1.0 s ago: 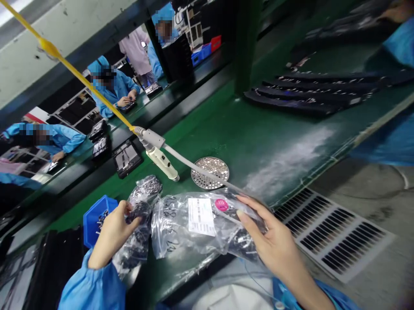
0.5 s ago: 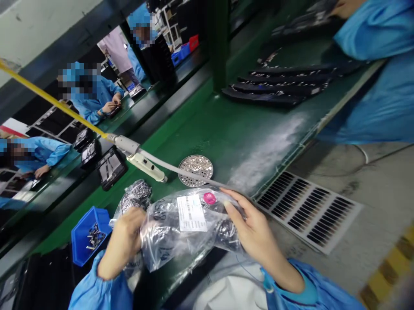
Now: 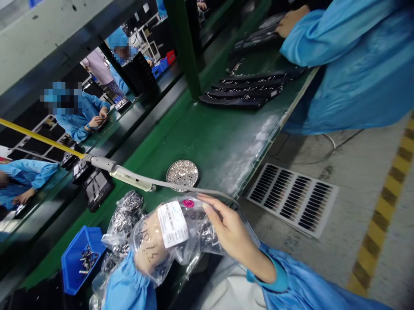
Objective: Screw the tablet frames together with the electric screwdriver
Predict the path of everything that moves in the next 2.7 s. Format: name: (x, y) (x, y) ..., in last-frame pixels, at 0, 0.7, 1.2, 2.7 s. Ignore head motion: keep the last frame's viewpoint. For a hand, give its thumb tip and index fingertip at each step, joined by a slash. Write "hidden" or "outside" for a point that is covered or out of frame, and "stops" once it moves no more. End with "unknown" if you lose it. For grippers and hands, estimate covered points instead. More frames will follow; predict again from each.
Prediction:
large clear zip bag with pink sticker: (180, 232) (176, 227) (177, 228) (183, 222)
left hand: (175, 215)/(179, 212) (123, 232)/(123, 230) (161, 223)/(164, 212) (194, 243)/(181, 222)
right hand: (204, 204)/(195, 198) (202, 202)/(194, 197) (201, 202)/(190, 201) (200, 222)/(188, 200)

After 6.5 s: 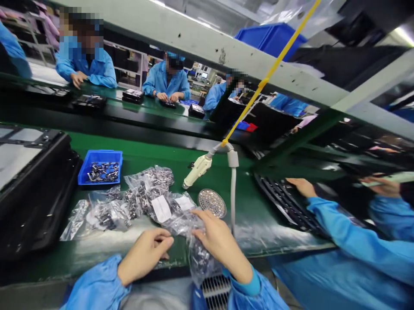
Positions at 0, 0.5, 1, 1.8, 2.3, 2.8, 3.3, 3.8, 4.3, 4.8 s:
large clear zip bag with pink sticker: (197, 241) (205, 260) (196, 272) (165, 294) (168, 308) (173, 300) outside (168, 303) outside (167, 307)
small parts bag with large white label: (160, 208) (160, 208) (160, 208) (160, 208) (160, 208) (160, 208) (160, 208) (179, 220) hidden hidden
small labelled bag of dark parts: (184, 203) (184, 203) (184, 203) (184, 203) (184, 203) (190, 209) hidden hidden hidden hidden
left hand: (179, 240)/(175, 243) (216, 302)/(184, 237) (191, 295)/(186, 256) outside/(173, 278) outside/(153, 297) outside/(162, 287) outside/(169, 298) (149, 300)/(158, 273) outside/(161, 280) (147, 301)/(156, 271)
right hand: (195, 229)/(190, 212) (213, 254)/(215, 241) (227, 271)/(220, 252) outside/(179, 282) (184, 305)/(178, 298) (191, 221)/(188, 215) outside (177, 235)/(186, 208) outside/(169, 303) (163, 216)/(165, 197)

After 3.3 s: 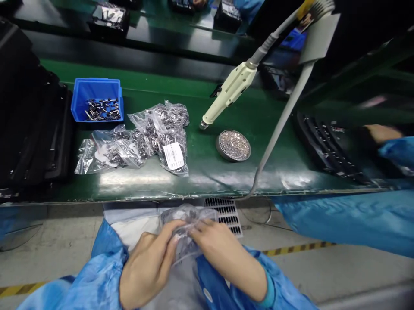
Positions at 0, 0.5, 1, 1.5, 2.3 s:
large clear zip bag with pink sticker: (186, 229) (181, 224) (182, 235) (180, 226) (171, 221)
small parts bag with large white label: (174, 156) (195, 160) hidden hidden hidden
small clear bag of metal parts: hidden (168, 149) (168, 149) (172, 150) (183, 147)
left hand: (173, 239)/(182, 221) (163, 222)/(171, 204) (167, 232)/(174, 208) (161, 222)/(169, 202) (166, 223)/(173, 200)
right hand: (200, 237)/(191, 238) (191, 174)/(202, 148) (209, 233)/(181, 223) (174, 158)/(176, 139) (190, 214)/(180, 217)

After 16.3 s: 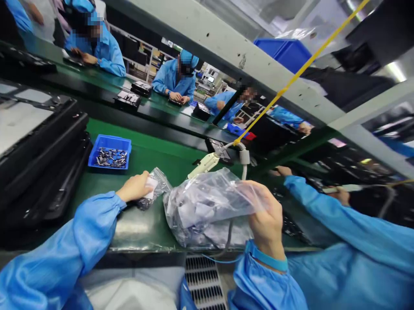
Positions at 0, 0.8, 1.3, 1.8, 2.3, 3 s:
large clear zip bag with pink sticker: (210, 211) (180, 204) (181, 201) (180, 201) (180, 200) (180, 204)
left hand: (149, 189)/(148, 181) (196, 213)/(181, 178) (179, 171)/(179, 174) (175, 164)/(178, 168) (172, 164)/(169, 163) (165, 154)/(167, 157)
right hand: (243, 191)/(240, 184) (176, 168)/(182, 174) (206, 173)/(210, 159) (206, 176)/(195, 176) (209, 179)/(203, 186) (215, 185)/(204, 185)

